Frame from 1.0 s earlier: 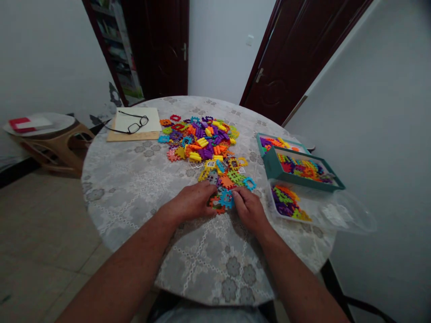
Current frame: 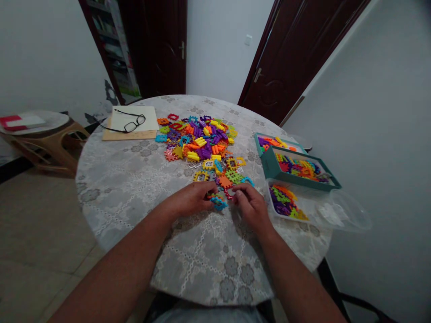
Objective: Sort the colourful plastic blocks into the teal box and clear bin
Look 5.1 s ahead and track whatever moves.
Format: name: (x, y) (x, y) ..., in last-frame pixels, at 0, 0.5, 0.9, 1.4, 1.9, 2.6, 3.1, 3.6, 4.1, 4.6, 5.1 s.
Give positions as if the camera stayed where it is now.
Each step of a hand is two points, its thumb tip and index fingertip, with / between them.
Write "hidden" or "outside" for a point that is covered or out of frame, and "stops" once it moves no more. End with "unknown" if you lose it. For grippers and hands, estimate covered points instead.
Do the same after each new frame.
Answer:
stack of blue, green and orange blocks: (217, 200) (217, 203) (218, 199) (219, 199) (260, 178) (329, 175) hidden hidden hidden hidden hidden
stack of yellow, purple and grey blocks: hidden hidden hidden (216, 177) (216, 177) (216, 177) (216, 177) (219, 187) (215, 187) stops
left hand: (213, 205)/(217, 200) (212, 205)/(219, 199) (215, 206)/(224, 194) (216, 201)/(216, 198) (213, 179)/(210, 175) (199, 167)/(196, 167) (198, 172)/(195, 168) (211, 188)/(214, 184) (214, 196)/(220, 179) (212, 195)/(215, 190) (210, 193)/(216, 187)
right hand: (238, 193)/(232, 190) (232, 200)/(232, 199) (233, 197)/(228, 198) (227, 206)/(219, 195) (266, 182)/(263, 173) (337, 182)/(327, 174) (336, 183)/(329, 173) (233, 200)/(228, 189) (227, 196)/(220, 186) stops

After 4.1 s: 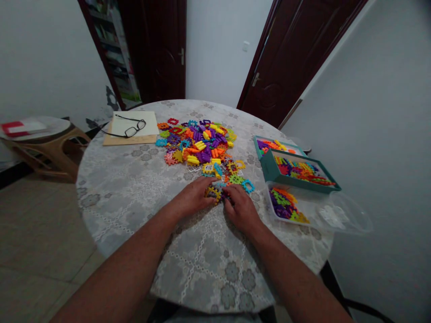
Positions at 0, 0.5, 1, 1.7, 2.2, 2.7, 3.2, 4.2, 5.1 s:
orange gear block: hidden hidden hidden (232, 191) (233, 186) (218, 192) (216, 189) (213, 184) (220, 190)
left hand: (215, 200)/(220, 183) (212, 199)/(216, 194) (210, 197)/(216, 191) (207, 197)/(211, 194) (206, 199)/(210, 195) (210, 201)/(220, 187) (207, 197)/(211, 195) (204, 193)/(207, 191) (210, 198)/(214, 197)
right hand: (227, 200)/(220, 190) (227, 198)/(222, 189) (225, 199)/(222, 187) (242, 191)/(236, 184) (235, 190)/(234, 190) (226, 196)/(223, 195) (227, 199)/(228, 192) (292, 187)/(289, 182) (235, 189)/(231, 192)

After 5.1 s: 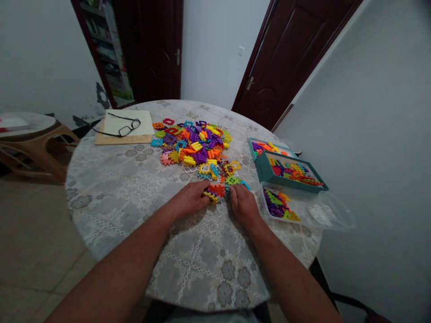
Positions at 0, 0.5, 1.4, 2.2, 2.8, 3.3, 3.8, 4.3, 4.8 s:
stack of yellow, purple and grey blocks: (214, 193) (217, 195) (223, 193) (299, 173) hidden hidden hidden hidden hidden
green gear block: (232, 180) (232, 180) (232, 180) (232, 180) (232, 180) (232, 181) (213, 186) stops
blue square frame block: (244, 185) (244, 185) (244, 185) (244, 185) (244, 185) (232, 193) (220, 202) stops
left hand: (206, 198)/(211, 197) (209, 199)/(215, 194) (220, 200)/(225, 180) (217, 198)/(224, 184) (217, 201)/(223, 194) (215, 193)/(218, 191) (206, 195)/(212, 185) (210, 197)/(213, 188) (213, 191)/(213, 187)
right hand: (231, 189)/(227, 193) (222, 197)/(220, 194) (224, 202)/(222, 185) (300, 175)/(297, 168) (307, 179)/(304, 176) (234, 189)/(235, 176) (225, 190)/(219, 186) (224, 205)/(226, 203) (227, 200)/(226, 200)

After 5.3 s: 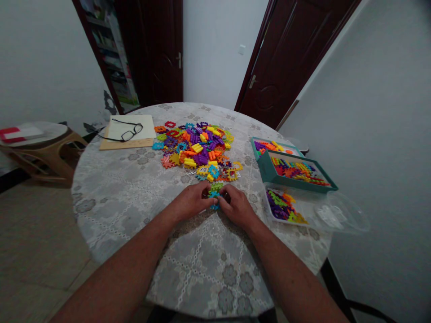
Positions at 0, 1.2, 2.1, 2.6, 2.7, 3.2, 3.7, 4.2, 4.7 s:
green gear block: (217, 188) (220, 196) (210, 192) (210, 189) (211, 189) (209, 191) (213, 190) (236, 185) (289, 161)
blue square frame block: (215, 199) (207, 184) (211, 186) (210, 185) (211, 186) (209, 186) (213, 187) (236, 181) hidden
yellow square frame block: hidden (231, 174) (231, 174) (231, 178) (230, 181) (226, 191) (213, 193) (233, 189) (284, 167)
left hand: (215, 199)/(211, 198) (207, 188)/(205, 190) (208, 196)/(209, 195) (207, 193)/(210, 190) (207, 194)/(209, 191) (205, 194)/(209, 190) (210, 196)/(215, 190) (215, 197)/(218, 186) (214, 196)/(217, 193)
right hand: (220, 199)/(219, 198) (224, 198)/(220, 199) (220, 194)/(219, 188) (227, 189)/(229, 181) (228, 190)/(230, 186) (234, 190)/(230, 193) (219, 197)/(218, 182) (236, 191)/(235, 187) (291, 166)/(289, 159)

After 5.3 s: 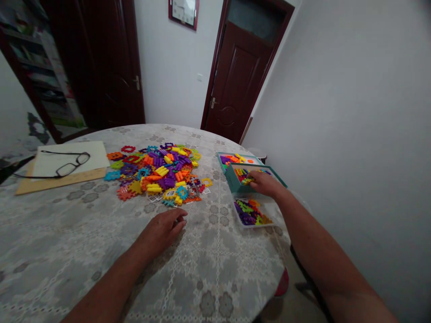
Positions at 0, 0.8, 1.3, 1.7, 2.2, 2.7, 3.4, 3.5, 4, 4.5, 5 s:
orange square frame block: hidden hidden hidden hidden (193, 204) (200, 198) (192, 204) (194, 203) (202, 194) (202, 191) (213, 185)
blue gear block: (182, 192) (182, 192) (182, 192) (181, 201) (191, 220) (185, 231) stops
yellow ridged block: hidden hidden hidden (165, 202) (181, 219) (183, 209) (180, 210) (181, 210) (179, 209) (177, 210) (171, 210)
grey square frame block: hidden hidden hidden hidden (204, 234) (206, 243) stops
left hand: (184, 222)/(187, 217) (171, 210)/(175, 209) (163, 208)/(158, 194) (172, 216)/(168, 200) (175, 217)/(177, 206) (175, 214)/(177, 206) (182, 215)/(185, 202) stops
right hand: (252, 184)/(246, 180) (247, 187)/(245, 183) (196, 177)/(202, 174) (186, 189)/(190, 188) (192, 213)/(190, 203) (201, 200)/(197, 197) (196, 205)/(192, 204) (199, 203)/(195, 204) (206, 193)/(204, 199) (205, 194)/(204, 195) (212, 191)/(212, 188)

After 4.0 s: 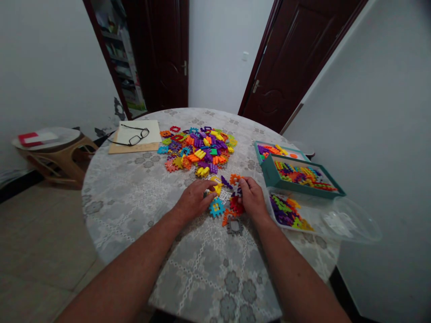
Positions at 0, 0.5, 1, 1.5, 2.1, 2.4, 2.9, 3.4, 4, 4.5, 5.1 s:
orange square frame block: (236, 179) (236, 176) (249, 172) (236, 177) (221, 184) (220, 184) (219, 188) (207, 176) (210, 182) (218, 188) hidden
blue gear block: (216, 207) (216, 207) (216, 207) (216, 207) (216, 207) (216, 207) (216, 207) (215, 214) (224, 193) (225, 192) (305, 168)
yellow ridged block: (216, 188) (215, 188) (210, 187) (211, 189) (219, 203) stops
left hand: (215, 193)/(218, 186) (216, 193)/(218, 186) (217, 193)/(219, 185) (220, 193)/(220, 185) (218, 190)/(218, 189) (218, 192)/(217, 194) (220, 196)/(222, 188) (209, 182)/(207, 176) (213, 186)/(212, 181) (223, 197)/(223, 191) (219, 197)/(219, 194)
right hand: (240, 179)/(237, 184) (240, 179)/(238, 180) (248, 178)/(247, 175) unknown

